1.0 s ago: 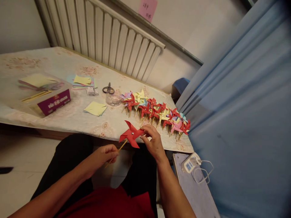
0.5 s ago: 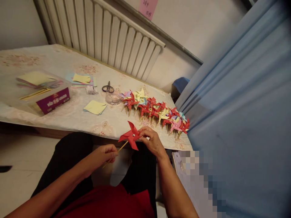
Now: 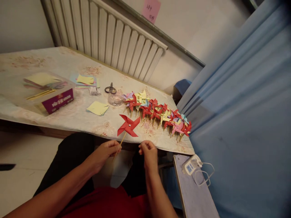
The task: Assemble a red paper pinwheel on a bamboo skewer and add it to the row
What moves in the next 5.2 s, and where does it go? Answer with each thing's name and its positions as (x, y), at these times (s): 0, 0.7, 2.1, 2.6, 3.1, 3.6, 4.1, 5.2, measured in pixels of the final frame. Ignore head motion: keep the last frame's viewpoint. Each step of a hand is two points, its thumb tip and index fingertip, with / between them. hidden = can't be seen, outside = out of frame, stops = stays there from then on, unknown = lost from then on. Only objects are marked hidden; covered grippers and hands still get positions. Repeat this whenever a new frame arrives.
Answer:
left hand: (122, 146)/(119, 151) (125, 143)/(123, 142) (124, 138)/(121, 142) (125, 139)/(121, 143) stops
right hand: (142, 142)/(141, 145) (123, 154)/(122, 154) (122, 158)/(121, 157) (122, 157)/(121, 157) (122, 156)/(121, 157) (122, 155)/(122, 156) (124, 155)/(123, 156) (122, 156)/(121, 156)

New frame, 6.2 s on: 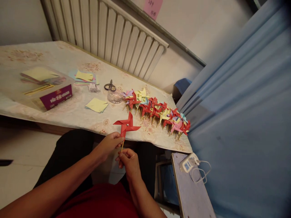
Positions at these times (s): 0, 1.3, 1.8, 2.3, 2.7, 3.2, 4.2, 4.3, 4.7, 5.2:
red paper pinwheel on a bamboo skewer: (127, 126) (131, 131) (132, 135) (131, 135) (131, 136) (130, 137) (132, 144) stops
left hand: (126, 138)/(121, 142) (128, 143)/(125, 148) (127, 146)/(123, 149) (126, 146)/(121, 150) (125, 146)/(120, 149) (123, 146)/(119, 150) (120, 149)/(116, 152) stops
right hand: (120, 154)/(119, 154) (139, 138)/(139, 134) (140, 138)/(138, 139) (142, 140)/(138, 139) (140, 143)/(137, 141) (139, 143)/(135, 142) (143, 139)/(141, 139) (143, 139)/(141, 139) (145, 141)/(141, 139) (144, 142)/(140, 141)

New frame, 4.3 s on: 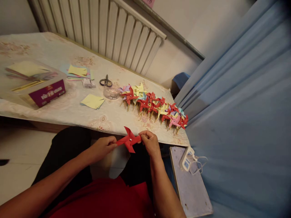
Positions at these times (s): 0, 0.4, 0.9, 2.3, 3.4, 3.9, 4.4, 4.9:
red paper pinwheel on a bamboo skewer: (130, 140) (130, 140) (129, 141) (129, 143) (126, 122) (130, 118) (145, 96) (139, 85)
left hand: (118, 145)/(114, 148) (118, 145)/(114, 148) (118, 145)/(112, 149) (118, 146)/(113, 150) (126, 133)/(122, 138) (129, 125)/(127, 131) (112, 118)/(111, 121) (111, 118)/(111, 121)
right hand: (141, 135)/(138, 134) (143, 136)/(139, 134) (142, 137)/(137, 136) (136, 130)/(133, 129) (118, 145)/(117, 148) (126, 140)/(124, 140) (140, 111)/(138, 113) (138, 100)/(135, 101)

